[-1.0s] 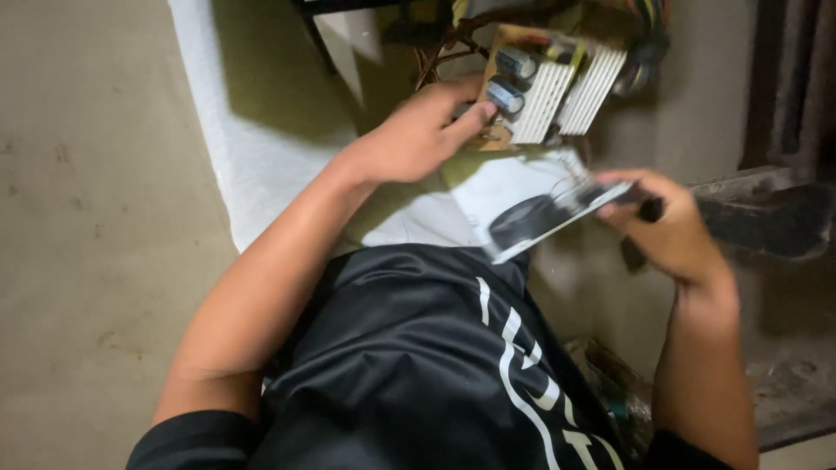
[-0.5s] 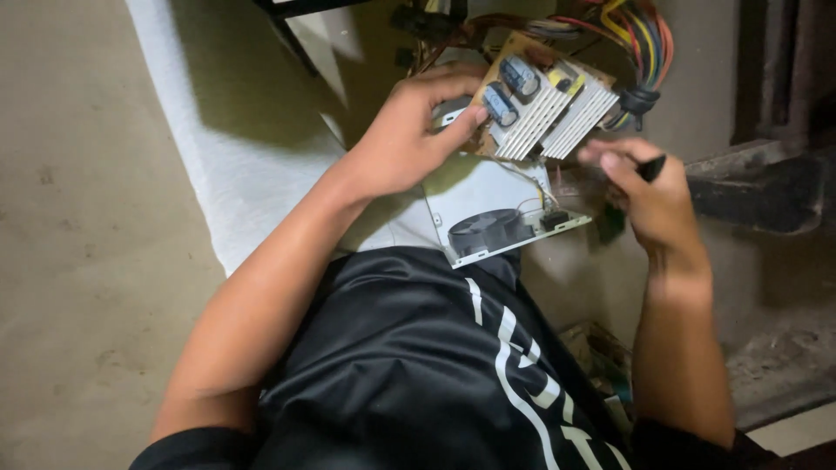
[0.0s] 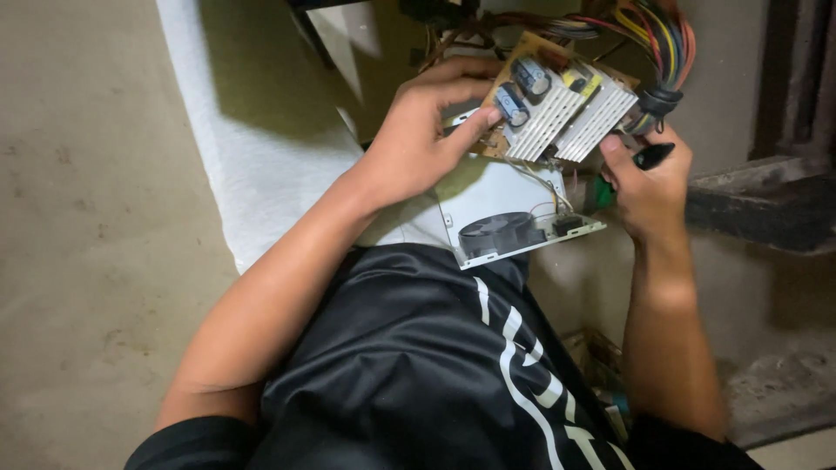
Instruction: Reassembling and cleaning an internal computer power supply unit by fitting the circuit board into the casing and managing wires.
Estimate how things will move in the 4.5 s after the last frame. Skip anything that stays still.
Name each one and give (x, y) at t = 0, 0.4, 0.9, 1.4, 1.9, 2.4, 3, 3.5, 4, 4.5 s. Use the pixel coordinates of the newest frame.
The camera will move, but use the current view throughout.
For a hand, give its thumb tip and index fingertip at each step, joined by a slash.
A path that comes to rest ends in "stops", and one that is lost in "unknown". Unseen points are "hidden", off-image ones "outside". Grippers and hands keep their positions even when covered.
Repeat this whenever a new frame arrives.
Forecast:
circuit board with heatsinks and wires: (556, 107) (557, 113) (555, 128) (531, 155) (522, 154) (515, 153) (508, 157) (499, 149) stops
metal power supply casing with fan: (509, 189) (512, 188) (514, 185) (514, 177) (523, 173) (524, 170) (518, 173) (507, 166) stops
green brush with black handle: (628, 174) (617, 176) (607, 179) (599, 177) (607, 167) (614, 158) (612, 162) (617, 179) (601, 187) (623, 187)
left hand: (493, 117)/(505, 94) (494, 121)/(505, 99) (493, 140)/(505, 125) (480, 173)/(482, 158) (467, 181)/(467, 173) (457, 168)/(456, 169) (450, 171)/(450, 174) (438, 165)/(441, 174) (436, 167)/(436, 178) (435, 167)/(433, 178)
right hand: (607, 142)/(612, 115) (607, 143)/(610, 126) (589, 151)/(607, 130) (576, 155)/(585, 141) (585, 147)/(585, 122) (577, 135)/(584, 130) (563, 142)/(577, 129) (574, 185)/(571, 165) (561, 194)/(536, 167) (580, 190)/(578, 183)

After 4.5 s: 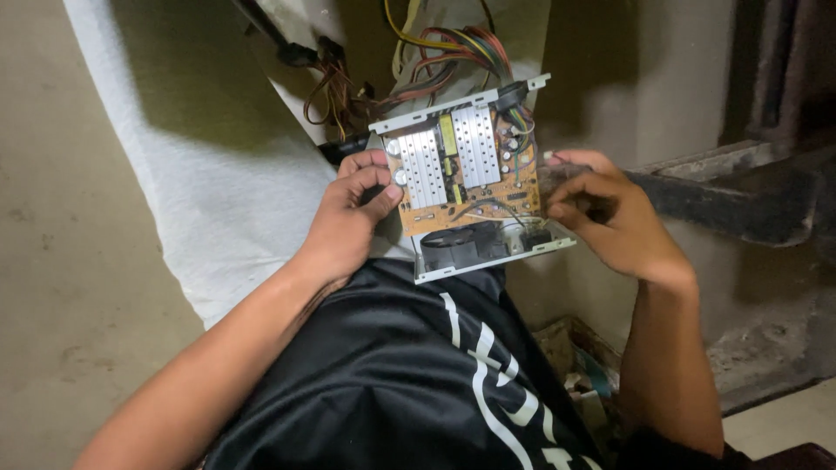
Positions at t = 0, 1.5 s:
green brush with black handle: (593, 211) (569, 216)
left hand: (400, 192)/(398, 203) (403, 200)/(382, 193)
right hand: (550, 213)/(548, 205) (523, 205)/(524, 197)

